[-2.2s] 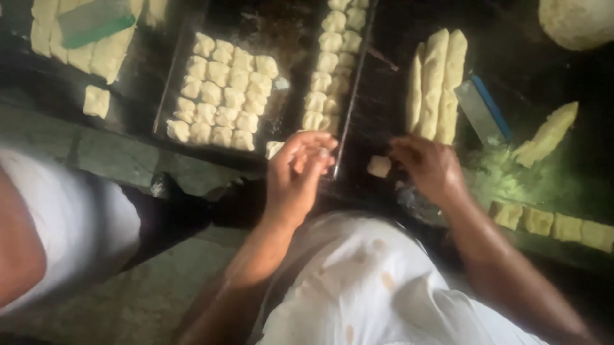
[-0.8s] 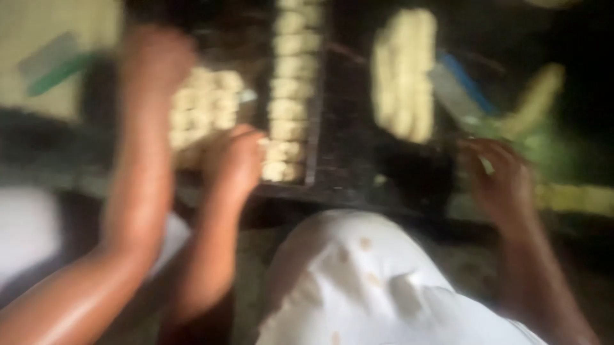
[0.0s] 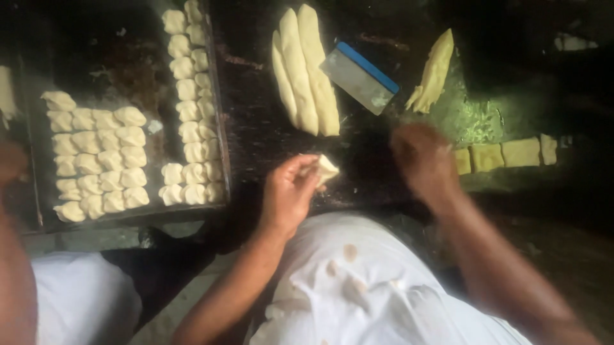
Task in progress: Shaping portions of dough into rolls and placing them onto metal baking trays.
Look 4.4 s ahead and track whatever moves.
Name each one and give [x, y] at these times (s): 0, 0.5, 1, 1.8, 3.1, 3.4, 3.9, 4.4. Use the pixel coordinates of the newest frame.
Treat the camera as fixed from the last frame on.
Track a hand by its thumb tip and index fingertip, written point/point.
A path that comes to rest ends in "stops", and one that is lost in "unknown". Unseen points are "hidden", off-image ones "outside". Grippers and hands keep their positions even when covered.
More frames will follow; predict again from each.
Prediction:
small dough portion: [326, 170] [294, 168] [306, 168] [345, 173] [293, 180] [311, 175] [184, 167] [197, 167]
left hand: [322, 170]/[326, 159] [303, 175]/[296, 153] [319, 181]/[326, 167] [334, 181]/[336, 171] [282, 178]/[259, 143] [222, 194]/[211, 173] [166, 200]/[150, 186] [201, 164]/[203, 153]
right hand: [395, 141]/[395, 132] [420, 104]/[421, 106] [331, 163]/[338, 142] [351, 159]/[349, 153] [311, 171]/[311, 164] [315, 172]/[323, 149] [201, 169]/[199, 154] [331, 134]/[319, 130]

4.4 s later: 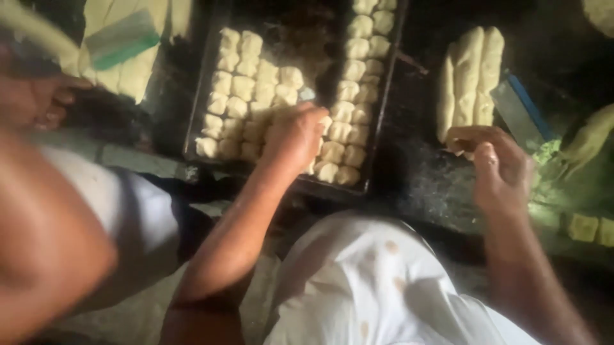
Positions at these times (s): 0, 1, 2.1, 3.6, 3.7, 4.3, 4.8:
small dough portion: [323, 124] [340, 106] stops
small dough portion: [582, 227] [562, 227] [436, 165] [532, 133] [523, 143] [537, 181] [505, 163]
yellow lump of butter: [590, 139] [590, 139] hidden [605, 157] stops
left hand: [321, 122]/[325, 113] [459, 173]/[467, 156] [433, 170]/[434, 153] [537, 140]/[537, 124] [530, 143]/[527, 130] [545, 189]/[550, 179] [512, 166]/[528, 166]
right hand: [482, 141]/[460, 133] [590, 237]/[598, 229] [481, 195]/[477, 187] [549, 210]/[540, 199] [524, 199]/[525, 190] [564, 196]/[562, 187] [512, 185]/[537, 172]

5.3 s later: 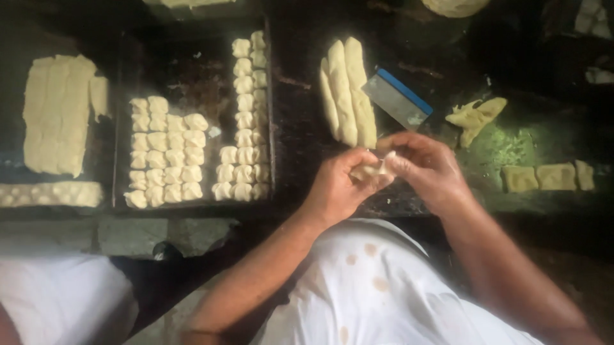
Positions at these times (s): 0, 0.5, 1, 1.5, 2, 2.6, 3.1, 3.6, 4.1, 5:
small dough portion: [374, 172] [342, 179] [354, 193] [340, 191] [333, 185] [280, 157] [220, 148] [224, 140] stops
small dough portion: [520, 178] [520, 178] [520, 178] [520, 178] [520, 178] [520, 178] [520, 178] [520, 178] [485, 199] [332, 173]
left hand: [389, 178]/[382, 168] [334, 190]/[328, 193] [346, 203]/[355, 191] [325, 192]/[330, 180] [264, 187]/[253, 159] [203, 201]/[198, 188] [222, 159]/[222, 152] [225, 150]/[227, 126] [364, 192]/[365, 171] [334, 181]/[337, 169]
right hand: [391, 161]/[388, 148] [380, 172]/[377, 161] [354, 185]/[355, 177] [337, 196]/[330, 184] [346, 179]/[343, 172] [285, 150]/[288, 144] [281, 131]/[258, 114] [435, 180]/[429, 166] [491, 214]/[501, 200] [463, 141]/[463, 132]

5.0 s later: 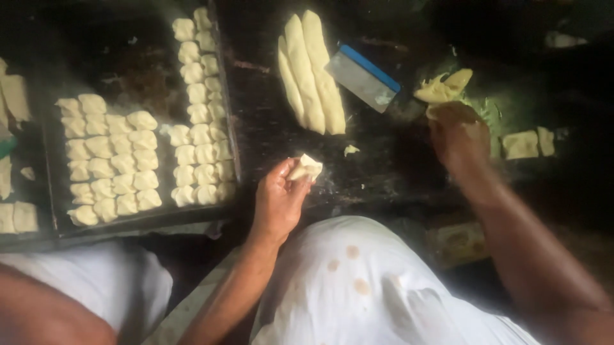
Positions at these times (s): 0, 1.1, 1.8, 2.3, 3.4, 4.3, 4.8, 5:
small dough portion: [305, 170] [322, 176] [341, 176] [327, 177] [315, 192] [195, 121] [179, 127] [179, 127]
small dough portion: [520, 145] [520, 145] [520, 145] [520, 145] [520, 145] [520, 145] [520, 145] [524, 157]
left hand: [310, 175]/[312, 162] [323, 176]/[332, 167] [341, 182]/[330, 178] [326, 175]/[335, 161] [204, 211]/[199, 195] [191, 224]/[183, 212] [241, 214]/[241, 201] [282, 200]/[285, 190]
right hand: [436, 121]/[435, 111] [338, 167]/[337, 154] [357, 169]/[350, 159] [338, 204]/[344, 179] [328, 192]/[323, 185] [215, 109]/[216, 105] [456, 127]/[437, 117] [538, 155]/[536, 141]

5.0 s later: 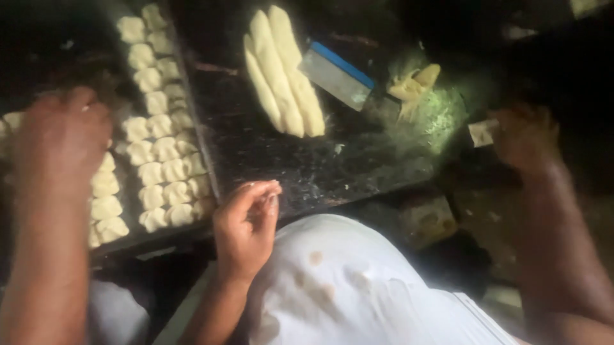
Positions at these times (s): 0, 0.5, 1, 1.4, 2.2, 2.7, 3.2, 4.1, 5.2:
small dough portion: [484, 132] [372, 181] [349, 179] [355, 174] [307, 182] [305, 184] [152, 88] [152, 105] [143, 106]
left hand: [270, 195]/[271, 184] [371, 195]/[373, 178] [342, 173]/[341, 165] [358, 194]/[343, 150] [303, 180]/[280, 151] [215, 224]/[207, 203] [181, 252]/[172, 238] [164, 252]/[156, 248] [163, 261]/[164, 247]
right hand: [495, 129]/[492, 117] [375, 183]/[379, 164] [359, 177]/[361, 168] [349, 167]/[352, 152] [322, 185]/[310, 169] [306, 193]/[298, 167] [153, 93]/[147, 77] [125, 115]/[104, 74] [236, 173]/[224, 170]

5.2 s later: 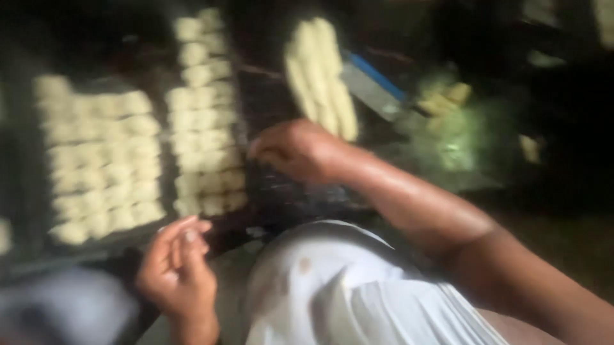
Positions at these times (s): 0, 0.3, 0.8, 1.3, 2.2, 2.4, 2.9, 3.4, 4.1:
narrow dough end piece: [530, 149] [525, 156] [518, 167] hidden hidden hidden hidden hidden hidden
long dough strip: [336, 80] [336, 80] [336, 80] [336, 80] [388, 143] [438, 74] [472, 167] [463, 160] [478, 150]
left hand: [193, 232]/[194, 220] [275, 191]/[278, 179] [331, 180]/[335, 172] [310, 191]/[307, 182] [346, 116]/[347, 99] [368, 78]/[371, 58] [437, 156]/[439, 152] [460, 171]/[456, 152] [434, 169]/[434, 153]
right hand: [267, 157]/[256, 154] [542, 120]/[531, 100] [548, 156]/[530, 157] [347, 41]/[344, 15] [429, 153]/[441, 126] [500, 76]/[530, 59] [549, 166]/[576, 149] [502, 174]/[518, 150] [443, 179]/[458, 151]

